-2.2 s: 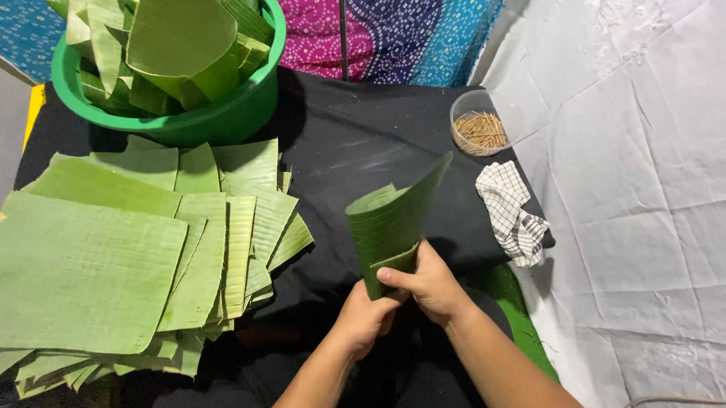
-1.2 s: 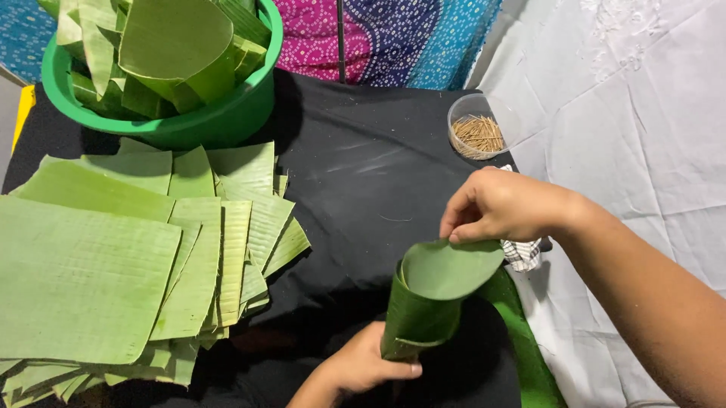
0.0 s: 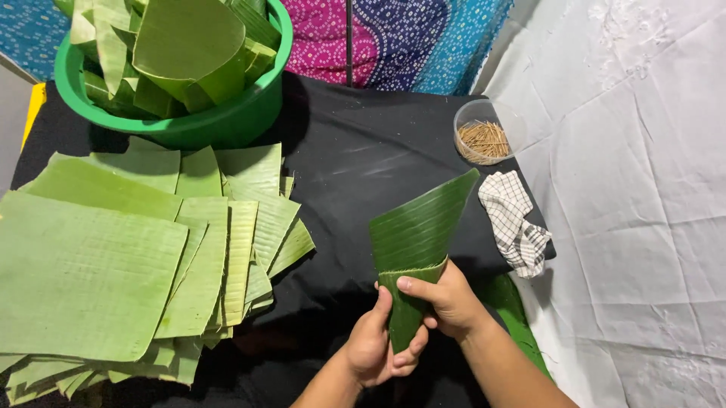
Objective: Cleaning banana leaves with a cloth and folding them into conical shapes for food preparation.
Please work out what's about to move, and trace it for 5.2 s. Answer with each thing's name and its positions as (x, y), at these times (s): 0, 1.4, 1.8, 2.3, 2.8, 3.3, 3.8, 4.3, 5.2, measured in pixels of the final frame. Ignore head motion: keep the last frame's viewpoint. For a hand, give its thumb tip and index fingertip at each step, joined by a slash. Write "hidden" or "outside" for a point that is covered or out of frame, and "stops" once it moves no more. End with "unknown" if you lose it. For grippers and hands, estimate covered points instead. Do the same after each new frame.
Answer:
banana leaf cone: (413, 252) (411, 201) (405, 202) (418, 232) (419, 228) (392, 202) (395, 184) (377, 203) (432, 122)
left hand: (378, 283)/(431, 322) (372, 232)/(403, 248) (383, 242)/(399, 242) (388, 269)/(408, 265) (380, 256)/(405, 271) (362, 236)/(388, 249) (380, 223)/(396, 220) (363, 237)/(383, 232) (416, 151)/(430, 173)
right hand: (406, 284)/(398, 266) (400, 228)/(395, 212) (444, 197)/(436, 181) (448, 191)/(445, 189) (433, 192)/(417, 169) (510, 115)/(509, 98) (395, 212)/(391, 197) (486, 148)/(483, 140) (471, 155)/(469, 150)

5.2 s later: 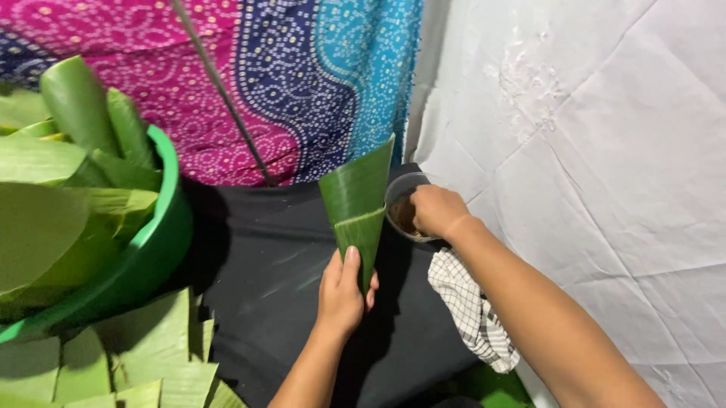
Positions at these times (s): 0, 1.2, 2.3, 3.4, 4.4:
banana leaf cone: (358, 211) (369, 208) (315, 305) (318, 306) (325, 310)
left hand: (348, 246)/(369, 265) (360, 240)/(380, 245) (310, 353)/(333, 348) (323, 367)/(335, 358) (326, 370)/(338, 365)
right hand: (418, 217)/(416, 211) (416, 213)/(410, 214) (347, 364)/(340, 365) (348, 366)/(343, 358) (351, 365)/(349, 365)

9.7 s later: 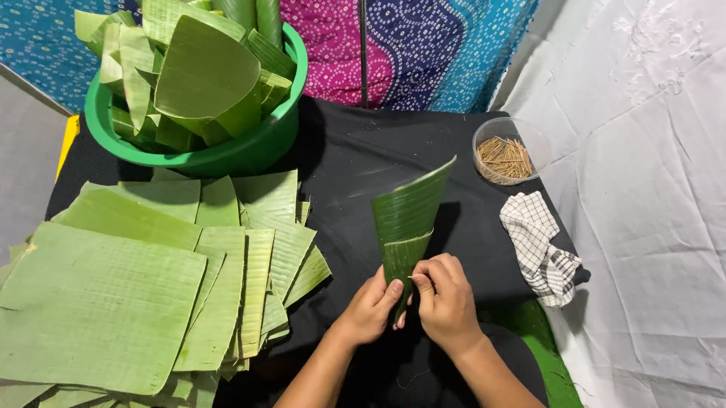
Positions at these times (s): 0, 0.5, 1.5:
right hand: (417, 276)/(415, 276) (410, 273)/(412, 276) (418, 283)/(427, 253)

